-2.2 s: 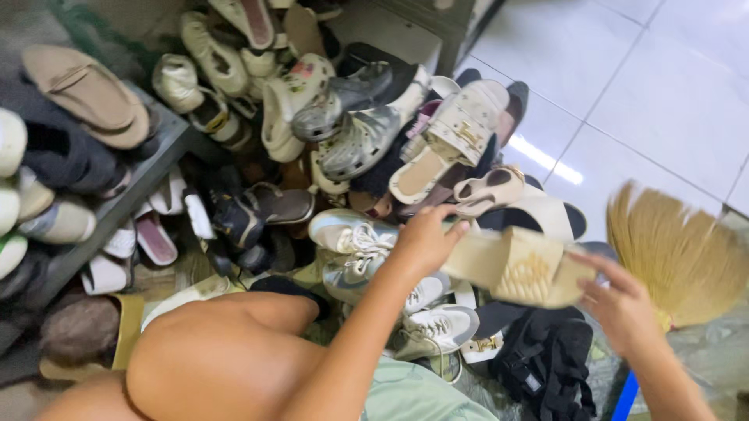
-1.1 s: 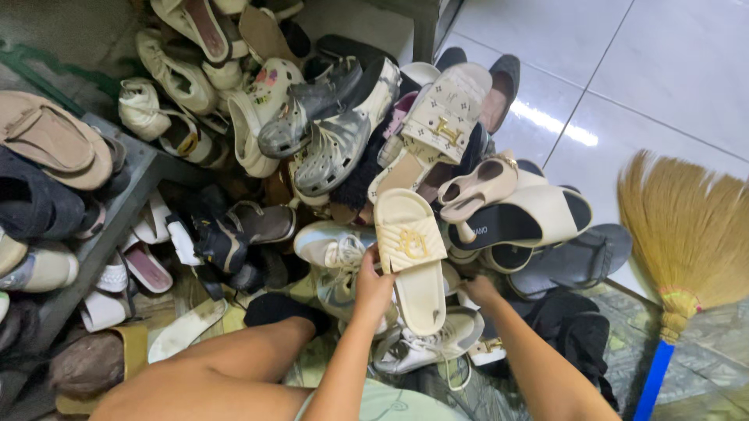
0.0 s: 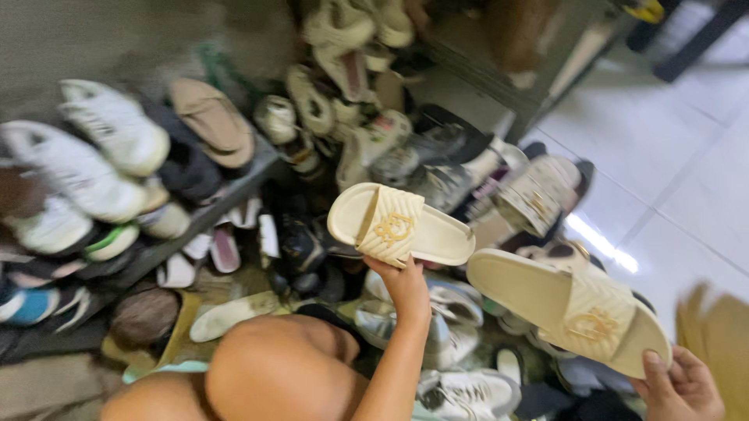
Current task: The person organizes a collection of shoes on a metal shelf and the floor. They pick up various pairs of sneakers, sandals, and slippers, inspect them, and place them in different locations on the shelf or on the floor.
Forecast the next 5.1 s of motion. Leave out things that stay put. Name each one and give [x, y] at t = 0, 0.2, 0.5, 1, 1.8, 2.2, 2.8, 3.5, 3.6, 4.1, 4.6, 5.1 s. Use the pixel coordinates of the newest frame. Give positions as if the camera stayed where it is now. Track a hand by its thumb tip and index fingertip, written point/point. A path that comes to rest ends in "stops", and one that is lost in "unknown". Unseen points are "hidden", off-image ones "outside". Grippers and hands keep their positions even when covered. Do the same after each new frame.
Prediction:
cream slide with gold emblem: [400, 227] [346, 205] [93, 223] outside outside outside stops
cream slide with gold emblem: [570, 310] [562, 273] [330, 200] [59, 378] outside outside stops
pair of cream double-strap sandals: [357, 21] [357, 21] [357, 21] [357, 21] [357, 21] [357, 21] [357, 21] [355, 23] [356, 26] [362, 27] [376, 32] [65, 166]
left hand: [407, 247]/[370, 241] [342, 232]/[305, 229] [104, 277]/[31, 287] outside outside outside [211, 169]/[191, 153] [375, 75]/[343, 59] [374, 66]/[343, 54] [379, 54]/[348, 41] [324, 90]/[290, 83] [57, 194]/outside
right hand: [649, 352]/[657, 349] [603, 289]/[606, 281] [392, 232]/[388, 219] [46, 416]/[48, 406] outside outside [246, 159]/[254, 129] [379, 27]/[404, 27] [378, 29]/[400, 32] [385, 36]/[392, 31] [423, 52]/[436, 28] [209, 165]/[193, 106]

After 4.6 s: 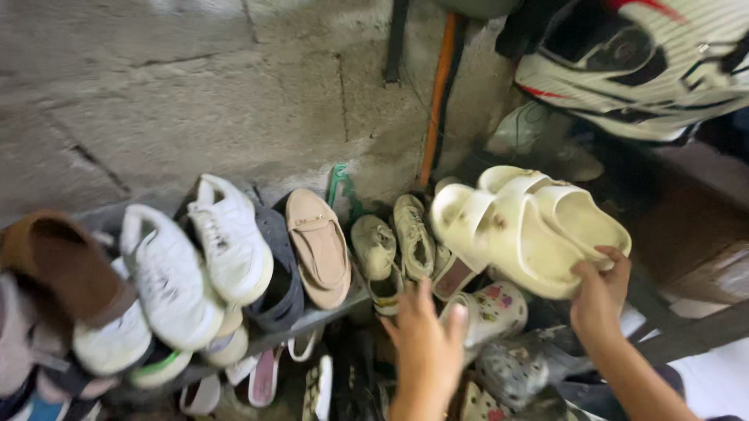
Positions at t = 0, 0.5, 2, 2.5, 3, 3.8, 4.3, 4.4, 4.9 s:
pair of cream double-strap sandals: [529, 228] outside hidden hidden hidden hidden hidden hidden hidden
pair of cream lace-up sneakers: [393, 242] [393, 242] [393, 242] [393, 242] [393, 242] [393, 242] [400, 240] [404, 238] [409, 251]
left hand: [459, 306]/[422, 274] outside outside/[264, 398] [305, 349]/[333, 312] [319, 332]/[357, 324] [368, 382]/[359, 357] [356, 397]/[345, 367] [359, 402]/[348, 371] [335, 398]/[328, 374]
right hand: [577, 267]/[601, 248] outside/[322, 360] [332, 376]/[302, 374] [348, 386]/[359, 341] [321, 396]/[322, 346] [402, 295]/[405, 266] [386, 272]/[407, 252] [392, 271]/[413, 255] [415, 260]/[433, 247]

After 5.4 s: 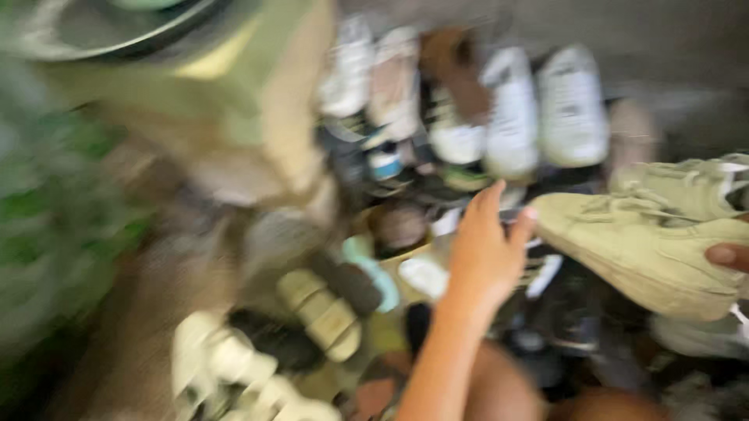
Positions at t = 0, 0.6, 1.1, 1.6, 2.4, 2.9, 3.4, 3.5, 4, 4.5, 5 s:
pair of cream lace-up sneakers: [650, 240] [287, 328] [287, 328] [287, 328] [287, 328] [287, 328] [287, 328] [287, 328] hidden hidden hidden
white sneaker with dark stripes and yellow heel: [661, 241] [661, 241] [661, 241] [652, 235] [696, 229] [363, 235] [323, 275] [323, 275] hidden hidden hidden
left hand: [530, 212]/[495, 185] [330, 325]/[308, 307] [647, 231]/[630, 197] [604, 276]/[595, 229] [577, 310]/[560, 283] [464, 296]/[449, 266] [461, 285]/[452, 246] [480, 282]/[474, 239] [572, 305]/[580, 256] [577, 316]/[592, 270] [673, 231]/[704, 194]
right hand: [662, 239]/[662, 219] [350, 320]/[337, 276] [635, 216]/[581, 201] [657, 272]/[671, 254] [698, 260]/[710, 235] [408, 263]/[401, 246] [449, 226]/[444, 207] [529, 229]/[531, 214] [667, 302]/[678, 299] outside outside

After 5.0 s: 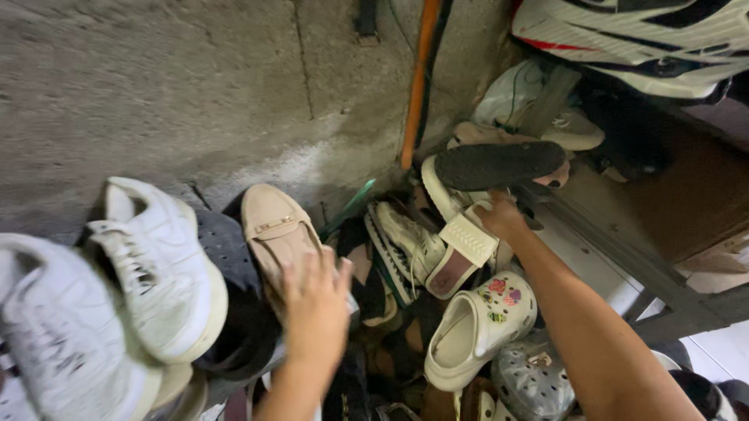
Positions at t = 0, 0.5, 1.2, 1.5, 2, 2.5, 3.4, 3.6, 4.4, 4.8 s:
cream slide with maroon insole: [462, 251] [473, 260] [495, 271] stops
dark-soled slipper: [500, 165] [495, 166] [509, 211] [501, 186] [528, 177] [535, 181] [694, 275] outside hidden hidden
pink slippers with black dots: [548, 175] [548, 175] [548, 175] [546, 189] hidden hidden hidden outside hidden hidden
left hand: [347, 308]/[344, 257] [332, 294]/[321, 256] [331, 291]/[319, 252] [333, 290]/[323, 252] [335, 291]/[323, 254] [336, 290]/[325, 255] [444, 318]/[370, 226] [469, 367]/[370, 244] unknown
right hand: [474, 207]/[490, 181] [491, 201]/[502, 175] [510, 262]/[539, 213] [503, 223]/[538, 170] [510, 195]/[543, 171] [508, 204]/[539, 166] [671, 267]/[681, 255] [596, 314]/[591, 275] unknown

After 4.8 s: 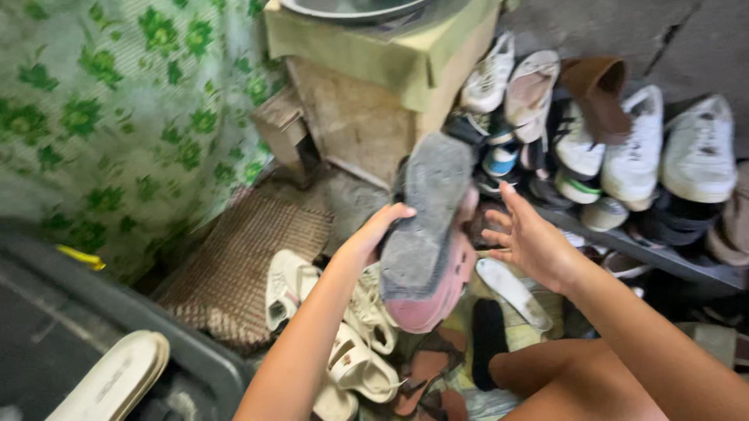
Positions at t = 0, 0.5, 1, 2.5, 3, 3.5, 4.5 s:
pink slippers with black dots: [435, 281] [368, 308] [440, 288] stops
pair of off-white thick-soled slippers: outside outside outside outside outside outside [541, 315]
left hand: [413, 211]/[424, 216] [374, 271]/[336, 270] [615, 253]/[571, 225] outside outside outside/[693, 198] [463, 263]/[446, 242]
right hand: [516, 189]/[510, 197] [565, 205]/[545, 207] outside/[737, 261] outside outside outside [475, 284]/[482, 246]

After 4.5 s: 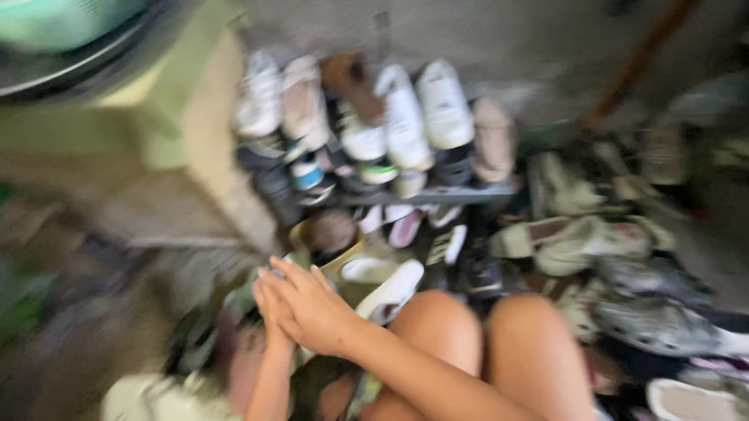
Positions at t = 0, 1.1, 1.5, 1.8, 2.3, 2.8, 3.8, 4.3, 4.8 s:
stacked sandals with patterned gray sole: hidden [634, 153] [634, 153] [634, 153] [634, 153] [629, 147] [653, 139] [633, 143] [639, 146]
left hand: [295, 280]/[273, 267] [547, 151]/[565, 162] [592, 218]/[562, 191] [621, 223]/[576, 191] [640, 204]/[619, 172] [628, 206]/[625, 170] [628, 175]/[608, 184] [623, 183]/[600, 184] [635, 194]/[587, 191]
right hand: [283, 316]/[273, 276] [581, 166]/[572, 141] [625, 189]/[578, 180] [660, 194]/[628, 194] [671, 191]/[649, 210] [664, 172]/[635, 184] [640, 195]/[636, 192] [677, 184]/[676, 181] [669, 166]/[663, 172]

